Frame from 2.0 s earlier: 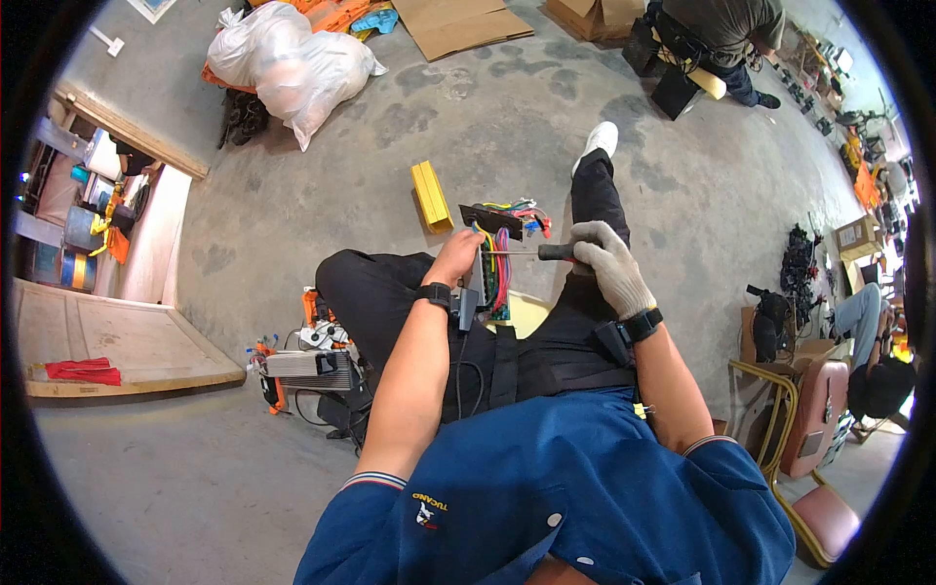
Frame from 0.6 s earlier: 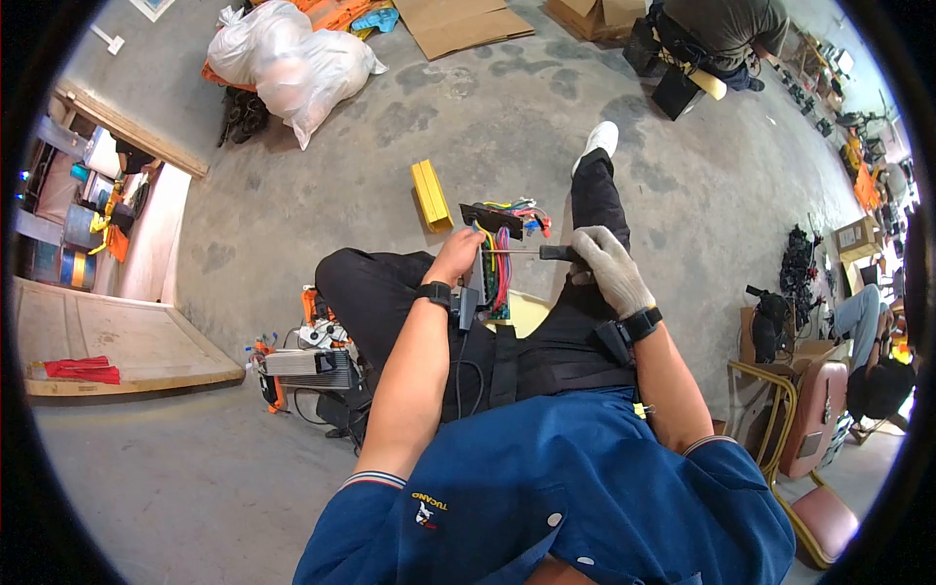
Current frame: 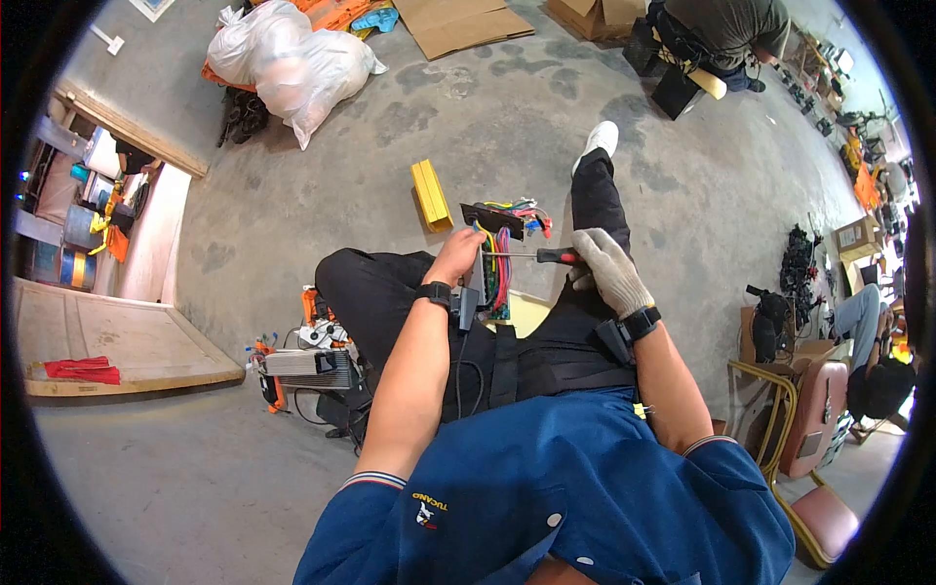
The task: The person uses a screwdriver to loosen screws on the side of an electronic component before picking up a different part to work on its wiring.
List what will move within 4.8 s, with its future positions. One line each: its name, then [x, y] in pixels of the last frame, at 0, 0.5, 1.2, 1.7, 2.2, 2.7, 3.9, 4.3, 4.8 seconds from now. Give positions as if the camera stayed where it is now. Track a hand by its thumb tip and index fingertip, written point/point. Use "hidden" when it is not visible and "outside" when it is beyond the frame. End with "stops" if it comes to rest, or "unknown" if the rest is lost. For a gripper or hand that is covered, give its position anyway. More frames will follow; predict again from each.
screwdriver with black and red handle: [543, 256] [546, 253] [550, 250] [569, 242] [550, 250] [544, 247] [569, 248] stops
right hand: [580, 241]/[574, 240] [585, 237]/[577, 243] [590, 233]/[582, 238] [608, 229]/[599, 231] [587, 234]/[579, 237] [579, 236]/[572, 236] [594, 235]/[589, 233] [589, 241]/[591, 238] [595, 244]/[596, 237]

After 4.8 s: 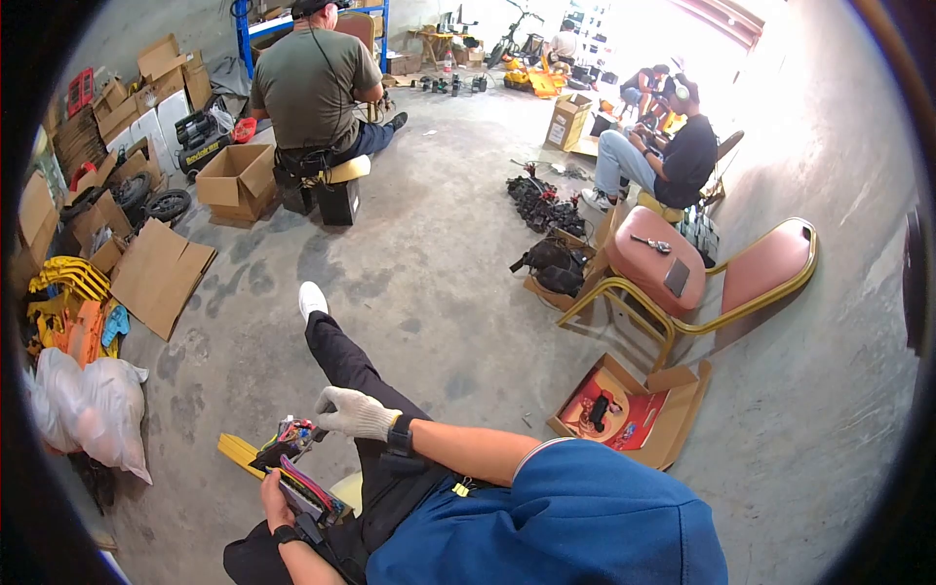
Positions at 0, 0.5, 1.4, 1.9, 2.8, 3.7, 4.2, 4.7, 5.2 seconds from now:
screwdriver with black and red handle: [317, 434] [314, 431] [301, 445] [298, 450] [291, 460] [290, 462] [297, 457] stops
right hand: [323, 420]/[324, 410] [320, 414]/[322, 404] [304, 422]/[305, 411] [305, 423]/[306, 413] [301, 446]/[298, 431] [295, 444]/[303, 435] [293, 434]/[307, 428] [305, 443]/[302, 429] [303, 435]/[302, 429]

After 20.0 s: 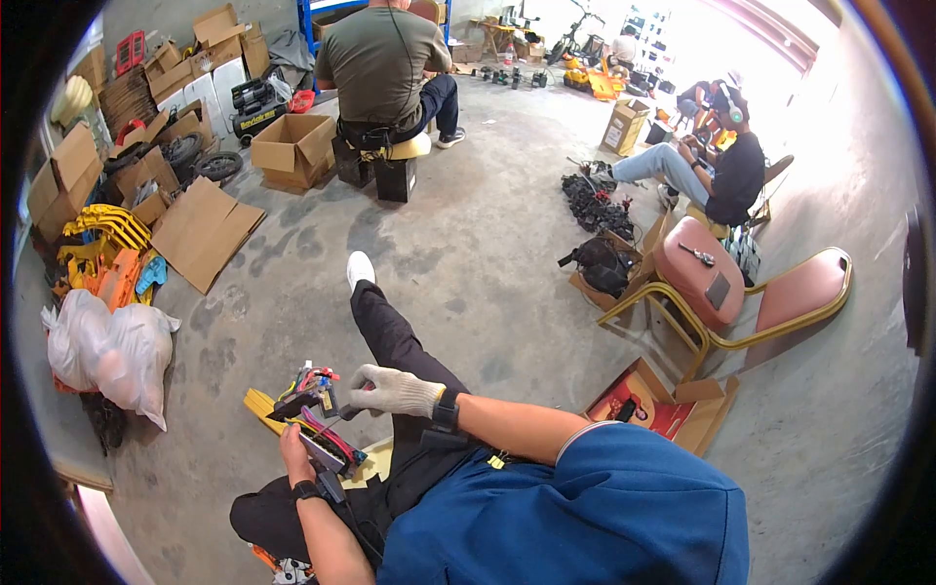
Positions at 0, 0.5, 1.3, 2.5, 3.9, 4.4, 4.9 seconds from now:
screwdriver with black and red handle: [347, 414] [348, 412] [343, 409] [350, 400] [354, 397] [359, 389] [340, 425]
right hand: [356, 398]/[357, 391] [360, 400]/[358, 397] [363, 389]/[358, 385] [369, 379]/[366, 378] [372, 378]/[369, 376] [377, 374]/[375, 370] [360, 415]/[352, 405]

